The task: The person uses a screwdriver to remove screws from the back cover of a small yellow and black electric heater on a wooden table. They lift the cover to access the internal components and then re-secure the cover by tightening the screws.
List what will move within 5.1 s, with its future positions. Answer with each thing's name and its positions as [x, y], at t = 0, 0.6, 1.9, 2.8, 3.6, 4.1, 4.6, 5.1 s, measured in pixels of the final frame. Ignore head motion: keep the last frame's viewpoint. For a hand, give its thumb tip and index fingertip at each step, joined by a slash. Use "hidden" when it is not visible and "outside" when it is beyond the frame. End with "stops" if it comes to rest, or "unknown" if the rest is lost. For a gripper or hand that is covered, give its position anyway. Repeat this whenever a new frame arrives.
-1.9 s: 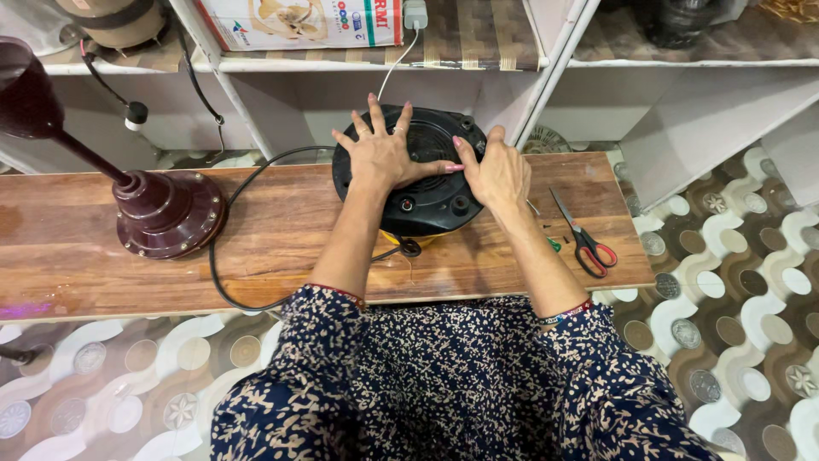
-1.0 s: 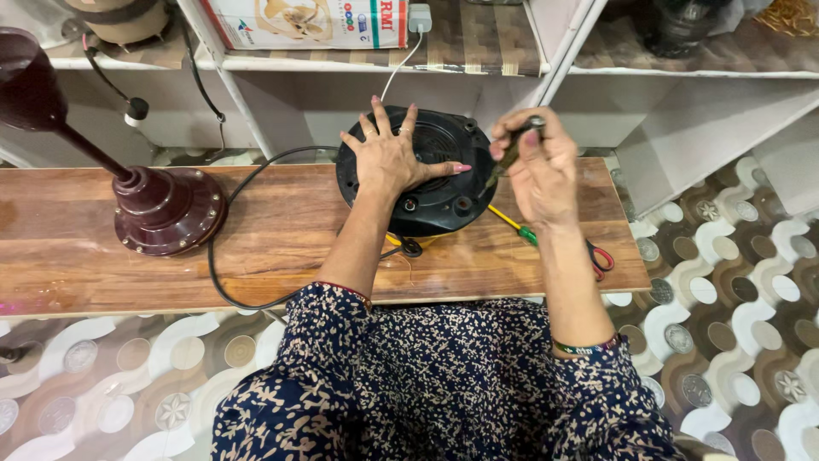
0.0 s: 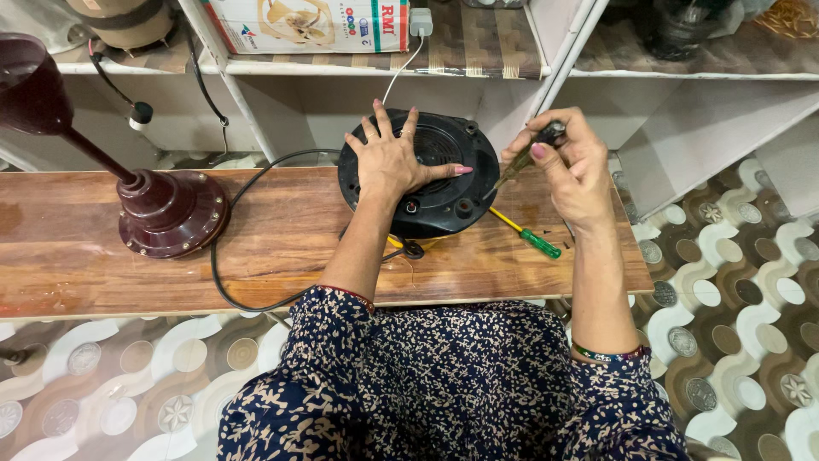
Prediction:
dark-handled screwdriver: [525, 156] [508, 168] [489, 164] [498, 177] [495, 179] [493, 179] [493, 184] [502, 177]
right hand: [528, 146]/[530, 129] [512, 158]/[511, 144] [491, 159]/[498, 137] [487, 159]/[515, 159] [494, 174]/[505, 153] [498, 178]/[499, 156] [489, 172]/[509, 164] [516, 171]/[521, 150]

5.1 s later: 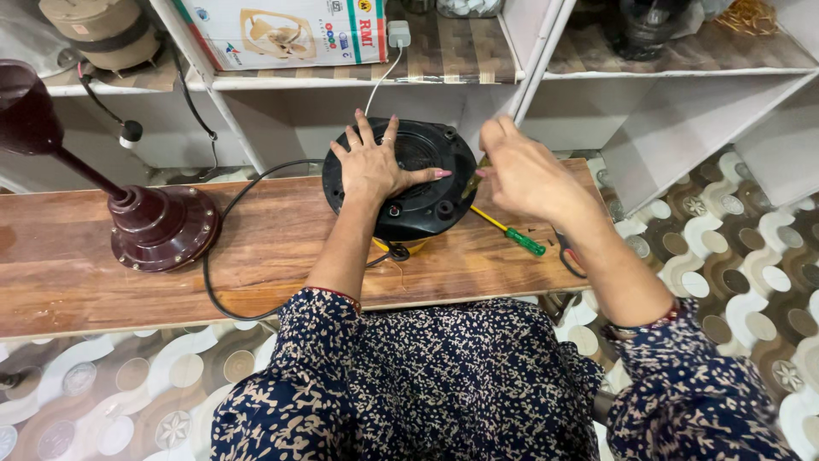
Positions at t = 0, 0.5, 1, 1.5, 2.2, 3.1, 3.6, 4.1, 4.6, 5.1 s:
dark-handled screwdriver: [477, 177] [469, 173] [470, 176] hidden hidden [468, 170] [463, 187] [475, 181] [465, 183] [465, 178]
left hand: [443, 179]/[391, 114] [443, 179]/[392, 115] [445, 181]/[391, 115] [444, 180]/[390, 115] [457, 220]/[459, 198] [456, 213]/[457, 201] [451, 245]/[443, 177] [455, 242]/[454, 160] [457, 233]/[458, 170] [460, 234]/[457, 151]
right hand: [490, 171]/[494, 151] [476, 179]/[456, 172] [481, 171]/[474, 160] [471, 168]/[480, 158] [467, 170]/[471, 160] [449, 141]/[443, 153] [463, 126]/[477, 168] [516, 102]/[501, 145] [472, 130]/[469, 151] [454, 143]/[452, 167]

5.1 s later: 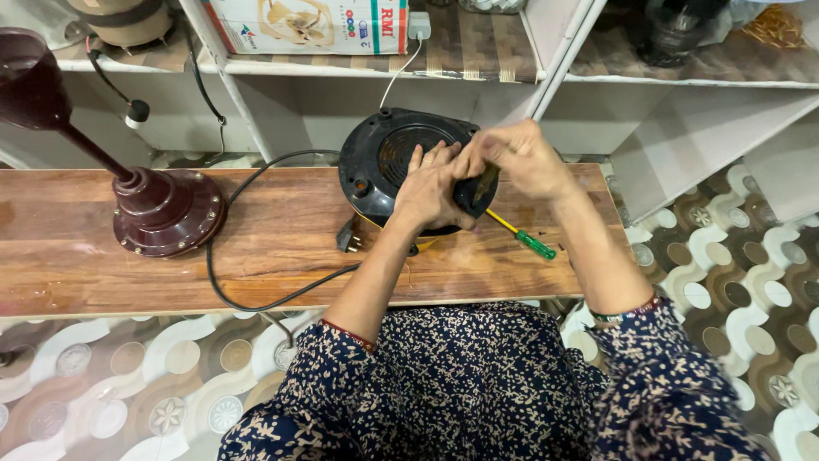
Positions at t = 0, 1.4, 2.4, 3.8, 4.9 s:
left hand: [472, 235]/[473, 150] [472, 209]/[473, 189] [472, 241]/[474, 169] [473, 206]/[474, 190] [469, 198]/[470, 188]
right hand: [477, 143]/[472, 167] [523, 122]/[496, 156] [483, 113]/[494, 155] [479, 130]/[501, 160] [494, 95]/[486, 138]

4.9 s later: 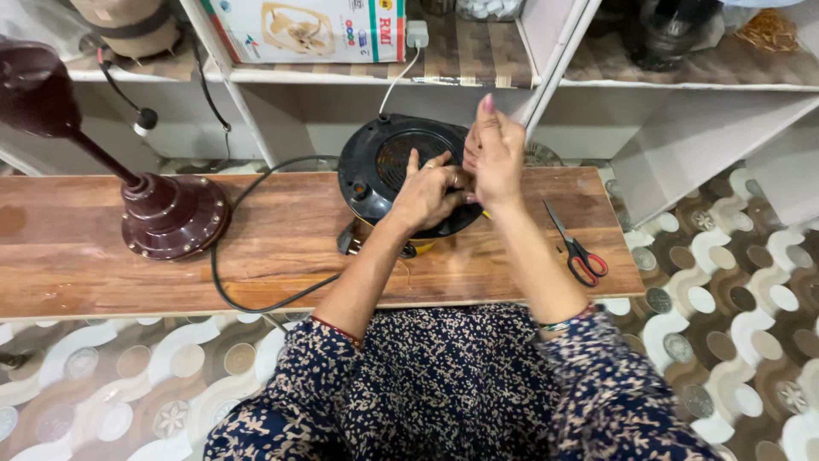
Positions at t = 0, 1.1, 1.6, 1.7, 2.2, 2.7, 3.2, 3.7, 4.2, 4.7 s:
right hand: [489, 99]/[482, 141] [514, 118]/[493, 160] [493, 93]/[488, 141] [475, 111]/[485, 154] [496, 112]/[492, 159] [497, 107]/[483, 146] [486, 106]/[495, 156] [518, 117]/[495, 158] [479, 115]/[486, 160] [500, 117]/[490, 161]

